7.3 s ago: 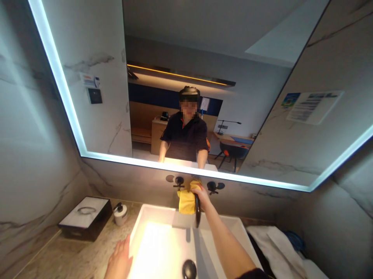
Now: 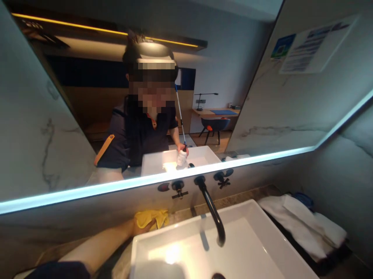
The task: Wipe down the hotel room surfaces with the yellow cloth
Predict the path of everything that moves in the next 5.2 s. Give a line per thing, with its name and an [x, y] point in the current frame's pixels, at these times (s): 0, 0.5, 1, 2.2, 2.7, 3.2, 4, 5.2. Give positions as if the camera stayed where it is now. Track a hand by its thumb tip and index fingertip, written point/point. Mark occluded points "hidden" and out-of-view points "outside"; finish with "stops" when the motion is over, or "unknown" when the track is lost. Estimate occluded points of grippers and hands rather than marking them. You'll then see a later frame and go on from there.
white soap pump bottle: hidden hidden outside [85, 274] stops

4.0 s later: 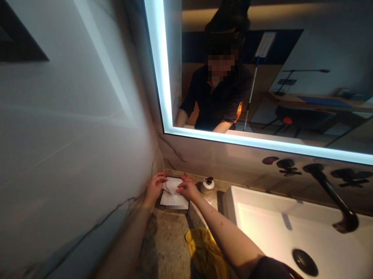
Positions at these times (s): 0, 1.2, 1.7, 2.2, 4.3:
yellow cloth: [205, 253] [205, 253] [205, 253] [205, 253] [189, 207]
black tissue box with white top: [175, 195] [175, 195] [175, 195] [175, 195] [154, 243]
white tissue: [173, 187] [174, 190] [173, 188] [182, 191] hidden
left hand: [163, 184]/[167, 181] [170, 187]/[171, 188] [171, 202]/[174, 195] [179, 194]/[181, 196] [145, 249]/[142, 242]
right hand: [177, 191]/[176, 188] [176, 192]/[178, 191] [175, 195]/[176, 194] [183, 193]/[183, 190] [189, 221]/[184, 211]

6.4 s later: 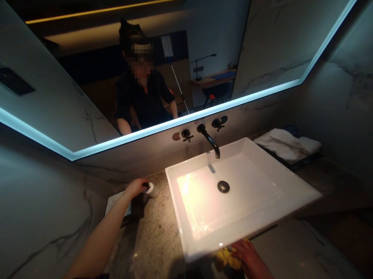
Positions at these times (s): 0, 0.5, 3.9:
yellow cloth: [230, 256] [153, 257] outside
white soap pump bottle: [150, 189] [149, 192] [171, 199]
left hand: [145, 189]/[149, 184] [147, 184]/[144, 189] [198, 217]/[189, 199]
right hand: [244, 265]/[231, 261] [159, 276]/[153, 271] outside/[186, 260]

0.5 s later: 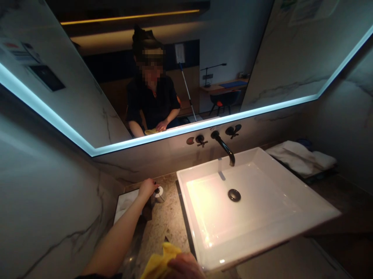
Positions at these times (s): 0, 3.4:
yellow cloth: [163, 261] outside
white soap pump bottle: [159, 193] [186, 202]
left hand: [158, 185]/[154, 189] [213, 224]/[202, 204]
right hand: outside/[163, 276] outside/[195, 268]

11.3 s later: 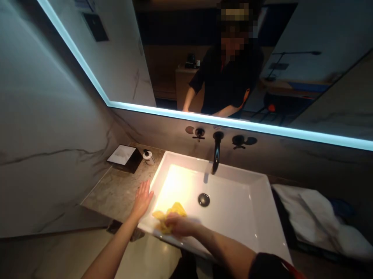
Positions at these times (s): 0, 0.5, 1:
yellow cloth: hidden [249, 245] [260, 245]
left hand: [151, 190]/[149, 181] [159, 191]/[152, 180] [236, 241]/[225, 221]

